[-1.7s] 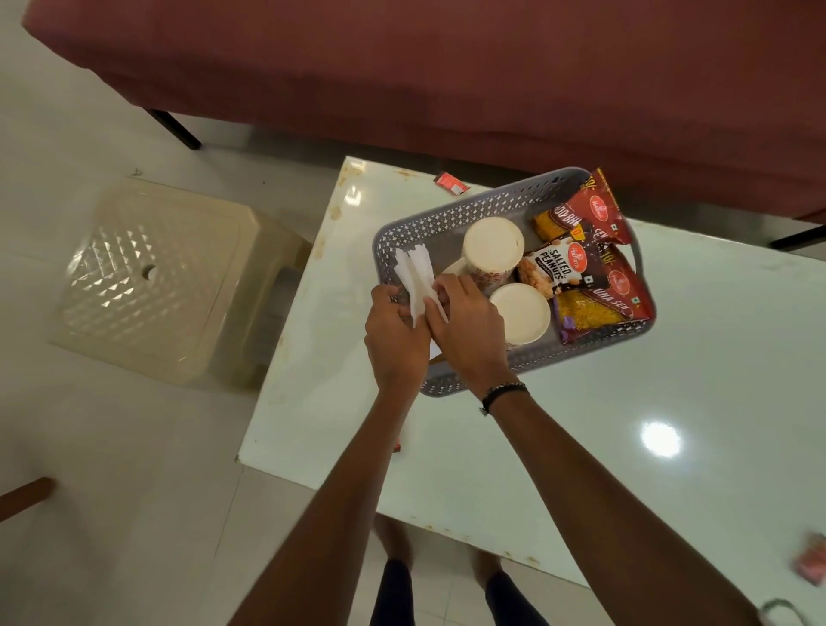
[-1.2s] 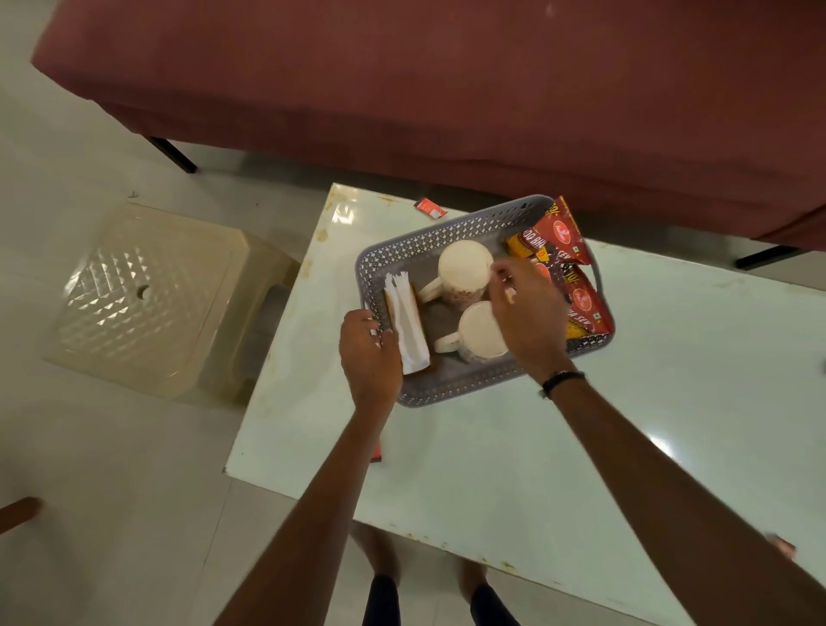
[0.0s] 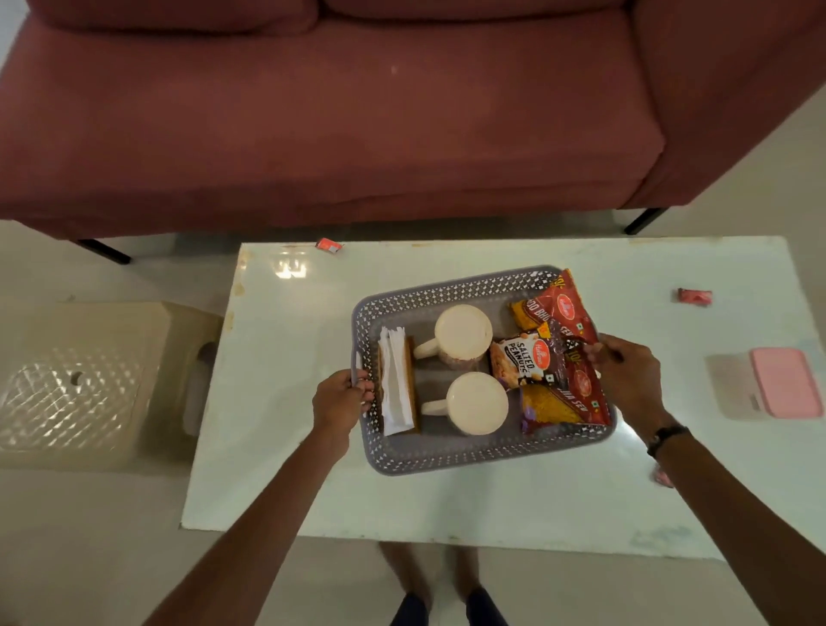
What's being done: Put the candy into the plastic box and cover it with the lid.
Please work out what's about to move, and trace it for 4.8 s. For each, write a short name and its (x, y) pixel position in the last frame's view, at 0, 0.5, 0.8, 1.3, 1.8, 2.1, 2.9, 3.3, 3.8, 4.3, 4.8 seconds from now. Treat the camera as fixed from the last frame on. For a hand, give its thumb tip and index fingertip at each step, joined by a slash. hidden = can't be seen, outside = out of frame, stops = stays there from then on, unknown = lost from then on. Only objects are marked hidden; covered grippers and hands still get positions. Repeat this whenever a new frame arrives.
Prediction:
white paper tissues: (395, 379) (411, 376) (419, 376) stops
clear plastic box: (767, 388) (767, 388) (767, 388) (767, 388) (767, 388) (770, 381) (726, 384) (692, 391) (656, 381) (652, 372) (644, 374)
pink plastic lid: (786, 382) (786, 382) (786, 382) (786, 382) (786, 382) (786, 374) (744, 378) (752, 393) (728, 378) stops
red wrapped candy: (694, 297) (694, 297) (694, 297) (694, 297) (694, 297) (694, 297) (694, 297) (694, 297) (694, 297) (694, 297) (676, 296)
left hand: (359, 386)/(367, 376) (379, 378)/(386, 368) (382, 375)/(392, 366) (383, 377)/(390, 368) (555, 345)/(560, 324) (701, 382)/(722, 373) (728, 341)/(724, 354) (672, 357)/(720, 383) (657, 366)/(628, 360) (654, 363)/(620, 346) (683, 453)/(663, 441)
right hand: (596, 345)/(586, 341) (603, 370)/(590, 367) (607, 374)/(597, 370) (603, 373)/(596, 368) (704, 383)/(737, 365) (742, 388)/(815, 364) (727, 390)/(756, 340) (758, 402)/(735, 358) (742, 380)/(712, 367) (748, 381)/(748, 373) (706, 305)/(679, 287)

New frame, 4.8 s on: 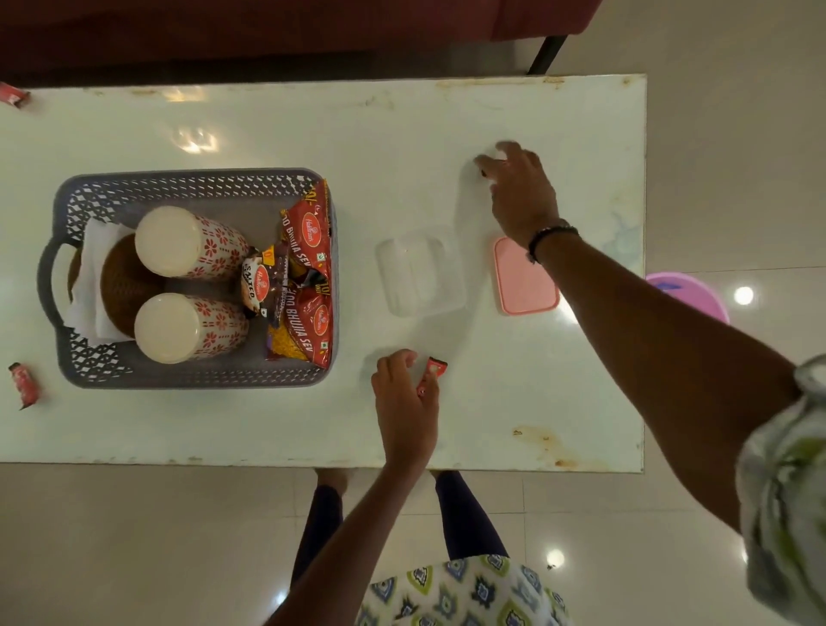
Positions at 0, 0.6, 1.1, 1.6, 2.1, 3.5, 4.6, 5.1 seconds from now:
red wrapped candy: (12, 94) (12, 94) (12, 94) (12, 94) (12, 94) outside (428, 260) (428, 260)
red wrapped candy: (25, 385) (25, 385) (25, 385) (25, 385) (30, 366) outside (413, 276) (413, 276)
red wrapped candy: (488, 168) (445, 280) stops
red wrapped candy: (432, 374) (413, 300) (422, 276) stops
left hand: (432, 367)/(417, 354) (423, 297)/(410, 295) (372, 288)/(369, 276) (19, 359)/(10, 351) (32, 364)/(24, 374) outside (383, 308)/(381, 299) (399, 283)/(381, 250)
right hand: (508, 181)/(482, 155) (458, 247)/(452, 230) (445, 266)/(431, 253) (86, 279)/(69, 277) outside outside (440, 267)/(453, 250) (486, 296)/(543, 251)

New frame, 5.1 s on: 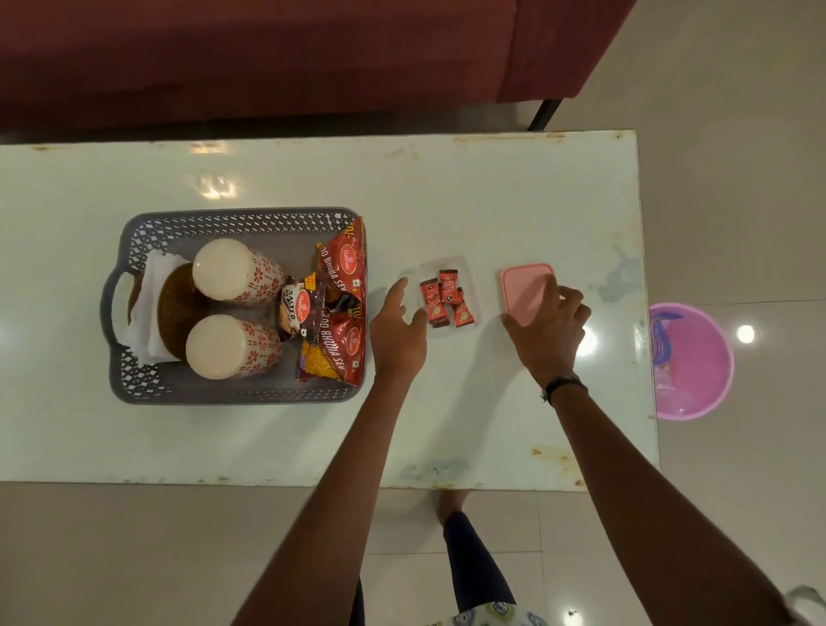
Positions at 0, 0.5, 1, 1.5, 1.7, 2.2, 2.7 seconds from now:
clear plastic box: (441, 294) (447, 294) (450, 301) (450, 302) (453, 298) (450, 302) (435, 315)
pink plastic lid: (529, 294) (483, 301) (453, 297) (453, 299) (456, 296) (452, 298) (436, 311)
left hand: (424, 308)/(406, 278) (423, 312)/(412, 269) (434, 302)/(426, 285) (432, 308)/(422, 301) (426, 295)/(430, 256) (424, 265)/(428, 265) (463, 362)/(456, 319)
right hand: (501, 321)/(551, 281) (480, 298)/(507, 275) (477, 305)/(486, 283) (469, 304)/(477, 298) (473, 287)/(473, 252) (475, 264)/(472, 261) (458, 299)/(462, 293)

